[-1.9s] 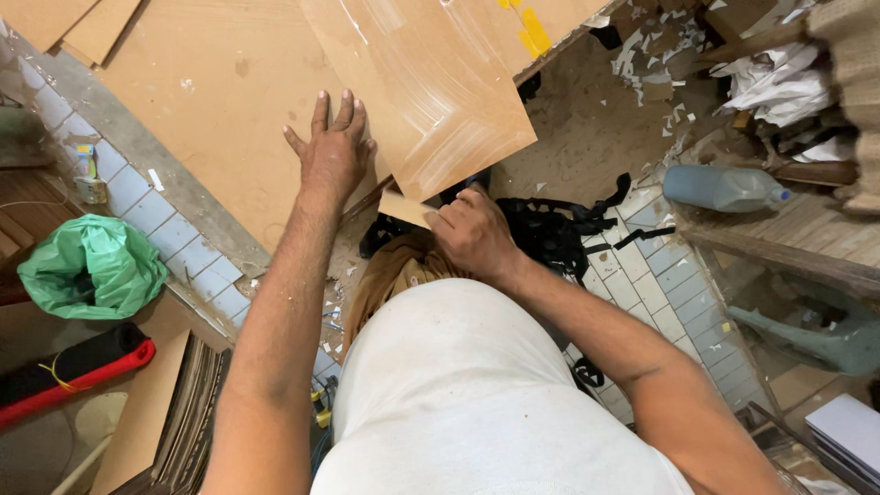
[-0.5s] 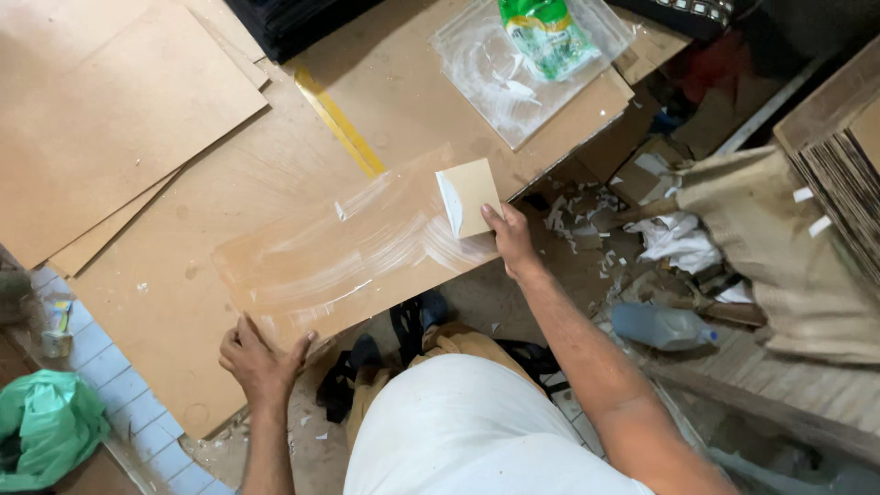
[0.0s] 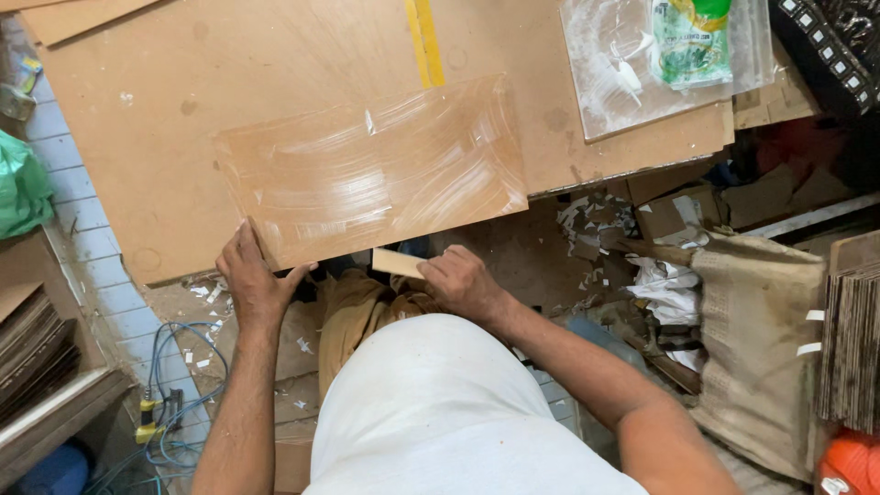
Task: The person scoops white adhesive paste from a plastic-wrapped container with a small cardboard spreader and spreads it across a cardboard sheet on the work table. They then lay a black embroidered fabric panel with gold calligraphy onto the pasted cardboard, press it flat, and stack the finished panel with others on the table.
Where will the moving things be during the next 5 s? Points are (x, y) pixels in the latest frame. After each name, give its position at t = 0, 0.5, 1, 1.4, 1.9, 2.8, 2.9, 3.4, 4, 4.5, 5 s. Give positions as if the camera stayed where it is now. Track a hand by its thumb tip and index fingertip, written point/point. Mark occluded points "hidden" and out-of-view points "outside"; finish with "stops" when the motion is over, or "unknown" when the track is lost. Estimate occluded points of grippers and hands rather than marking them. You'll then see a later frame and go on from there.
small cardboard spreader: (400, 263) (410, 223) (498, 173) (576, 135) stops
rectangular brown cardboard sheet: (374, 173) (376, 171) (314, 162) (323, 159) stops
black fabric panel with gold calligraphy: (833, 48) (833, 48) (833, 48) (833, 48) (833, 48) outside outside outside outside outside hidden
left hand: (315, 269)/(244, 221) (313, 267)/(242, 221) (240, 217)/(187, 210) (280, 174)/(258, 157) (438, 166)/(425, 159) (443, 189)/(426, 189) (455, 183)/(442, 183) (528, 139)/(516, 133) (508, 162)/(496, 155) (666, 113)/(650, 76) (751, 118)/(762, 1)
right hand: (438, 256)/(434, 251) (443, 244)/(441, 245) (521, 184)/(512, 175) (571, 152)/(552, 160) (762, 80)/(779, 67) (796, 18)/(813, 23) (807, 12)/(831, 20) outside outside outside outside

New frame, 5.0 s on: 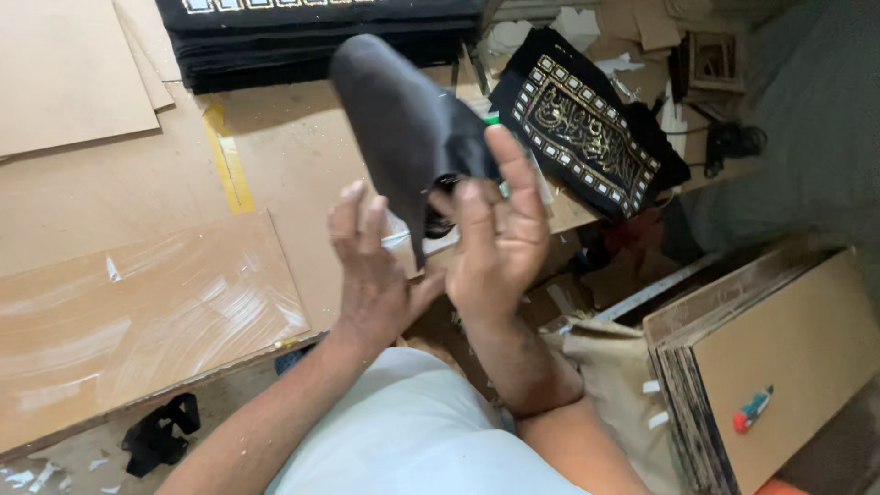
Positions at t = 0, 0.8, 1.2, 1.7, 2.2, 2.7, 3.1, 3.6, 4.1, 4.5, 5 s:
black fabric panel with gold calligraphy: (413, 131) outside outside outside (100, 384) (106, 339) (103, 337) (99, 345) (92, 346) (80, 349) (81, 350)
left hand: (449, 266)/(379, 204) outside outside outside outside outside outside outside outside outside outside
right hand: (468, 189)/(497, 140) (284, 337)/(304, 326) (311, 402)/(318, 377) (340, 372)/(337, 363) (278, 262)/(281, 260) (249, 219)/(258, 215) (254, 219)/(260, 218) (269, 221)/(281, 227) (257, 225)/(271, 233) (258, 227)/(270, 232) (269, 230)/(278, 238)

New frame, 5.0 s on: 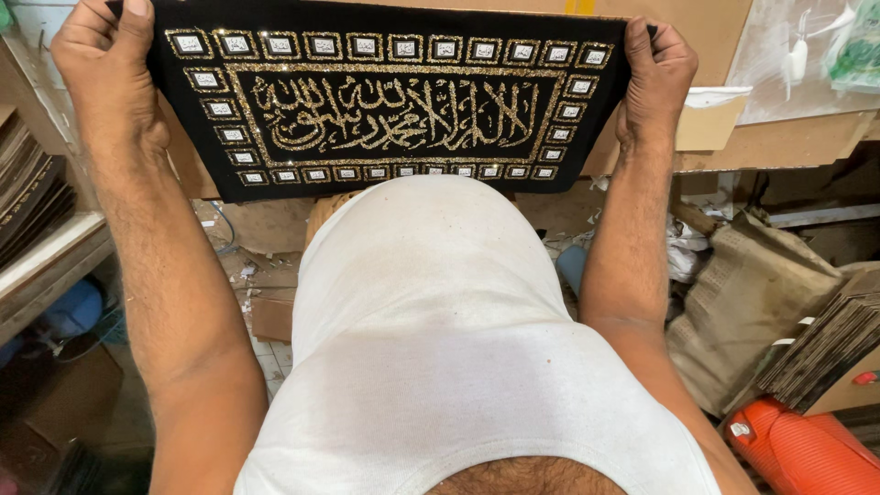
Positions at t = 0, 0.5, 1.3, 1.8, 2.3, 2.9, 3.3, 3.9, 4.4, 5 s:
black fabric panel with gold calligraphy: (393, 113) (394, 110) (385, 57) (403, 60) (403, 70) (452, 54) (442, 44) (426, 60) (423, 65) (419, 68)
left hand: outside (170, 47)/(172, 47) (128, 29)/(120, 34) (78, 12)/(112, 12) (73, 7)/(113, 8) (114, 108)/(104, 15) (102, 113)/(97, 15) (239, 95)/(177, 43) (341, 98)/(258, 19) (360, 71)/outside
right hand: (640, 19)/(627, 28) (603, 81)/(595, 76) (682, 45)/(652, 38) (724, 33)/(678, 26) (739, 44)/(693, 28) (717, 24)/(674, 19) (695, 15)/(653, 15) (674, 27)/(676, 22) (518, 99)/(588, 34) (464, 87)/outside

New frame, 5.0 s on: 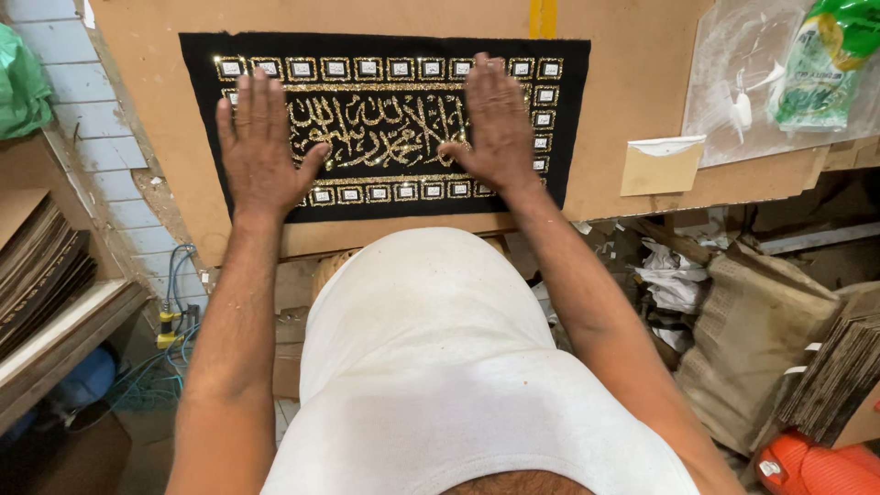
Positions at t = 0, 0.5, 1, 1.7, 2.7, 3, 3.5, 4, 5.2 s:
small cardboard spreader: (661, 165) (661, 165) (661, 165) (661, 165) (661, 165) (661, 165) (661, 165) (670, 170) (727, 189)
black fabric panel with gold calligraphy: (388, 131) (392, 129) (408, 181) (467, 204) outside outside outside outside hidden
rectangular brown cardboard sheet: hidden hidden hidden hidden outside outside outside (473, 56) (511, 157)
left hand: (335, 137)/(277, 73) (309, 134)/(242, 74) (375, 254)/(315, 183) (426, 283)/(373, 235) (323, 30)/outside outside outside (465, 122)/(444, 99) (512, 221)/(478, 163)
right hand: (428, 143)/(464, 53) (492, 107)/(559, 36) (482, 238)/(508, 167) (507, 286)/(506, 273) outside outside outside/(768, 7) (638, 183)/(697, 185) (729, 197)/(713, 184)

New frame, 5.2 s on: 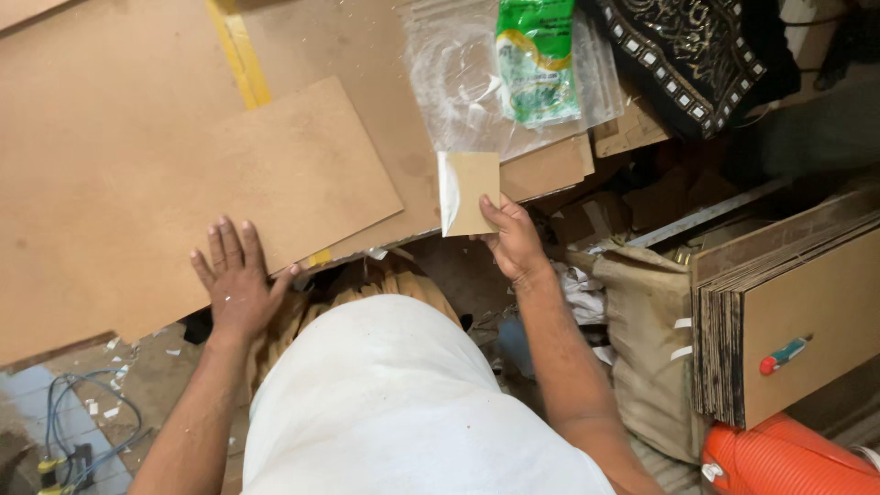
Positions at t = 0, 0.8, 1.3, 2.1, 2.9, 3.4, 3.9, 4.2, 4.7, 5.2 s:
small cardboard spreader: (469, 193) (200, 315) (151, 328) (301, 325) (201, 338) (167, 312) (331, 324) (365, 280) (332, 226) (353, 240)
rectangular brown cardboard sheet: (234, 206) (212, 227) (199, 232) (138, 253) (147, 224) (139, 205) (189, 251) (216, 249) (239, 233) (237, 242)
left hand: (299, 271)/(244, 222) (123, 256)/(103, 209) (125, 255)/(104, 205) (154, 314)/(138, 321) (146, 289)/(117, 230) (133, 280)/(115, 231) (183, 324)/(179, 294) (97, 276)/(60, 250) (103, 313)/(58, 275) (110, 314)/(54, 241)
right hand: (482, 200)/(468, 192) (235, 334)/(207, 322) (187, 344)/(179, 336) (309, 345)/(311, 330) (224, 368)/(218, 354) (192, 332)/(196, 323) (342, 337)/(343, 322) (377, 293)/(376, 278) (354, 252)/(346, 234) (362, 260)/(364, 248)

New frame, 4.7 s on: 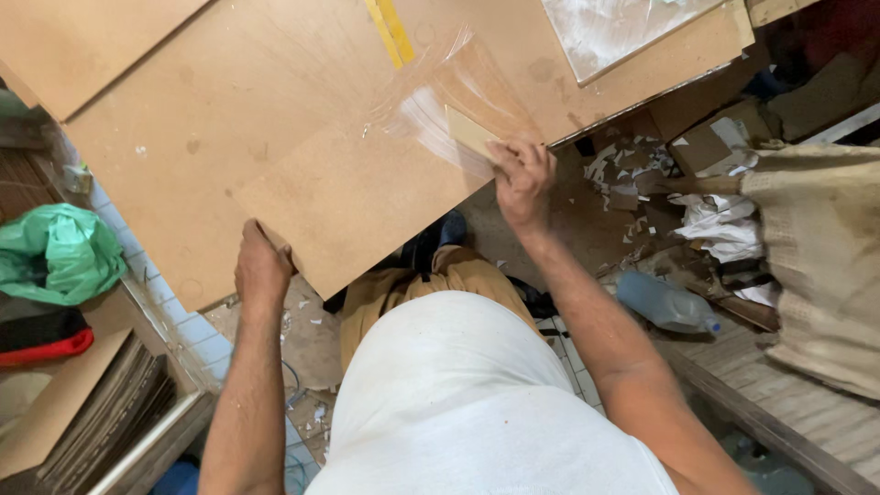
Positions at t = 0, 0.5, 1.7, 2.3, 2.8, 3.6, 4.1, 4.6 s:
small cardboard spreader: (474, 135) (494, 149) (328, 209) (314, 305) (392, 257) (384, 293) (373, 244) (436, 253)
rectangular brown cardboard sheet: (385, 165) (392, 166) (371, 175) (369, 165) (380, 172) (383, 168) (375, 158) (368, 141)
left hand: (287, 250)/(253, 218) (292, 250)/(248, 189) (281, 228)/(258, 185) (282, 225)/(259, 181) (288, 245)/(270, 222) (332, 234)/(324, 187) (301, 222)/(326, 186) (327, 237)/(335, 198)
right hand: (496, 162)/(488, 142) (502, 171)/(503, 158) (344, 220)/(342, 210) (340, 310)/(326, 301) (408, 274)/(405, 263) (413, 305)/(399, 288) (385, 271)/(379, 261) (444, 275)/(445, 266)

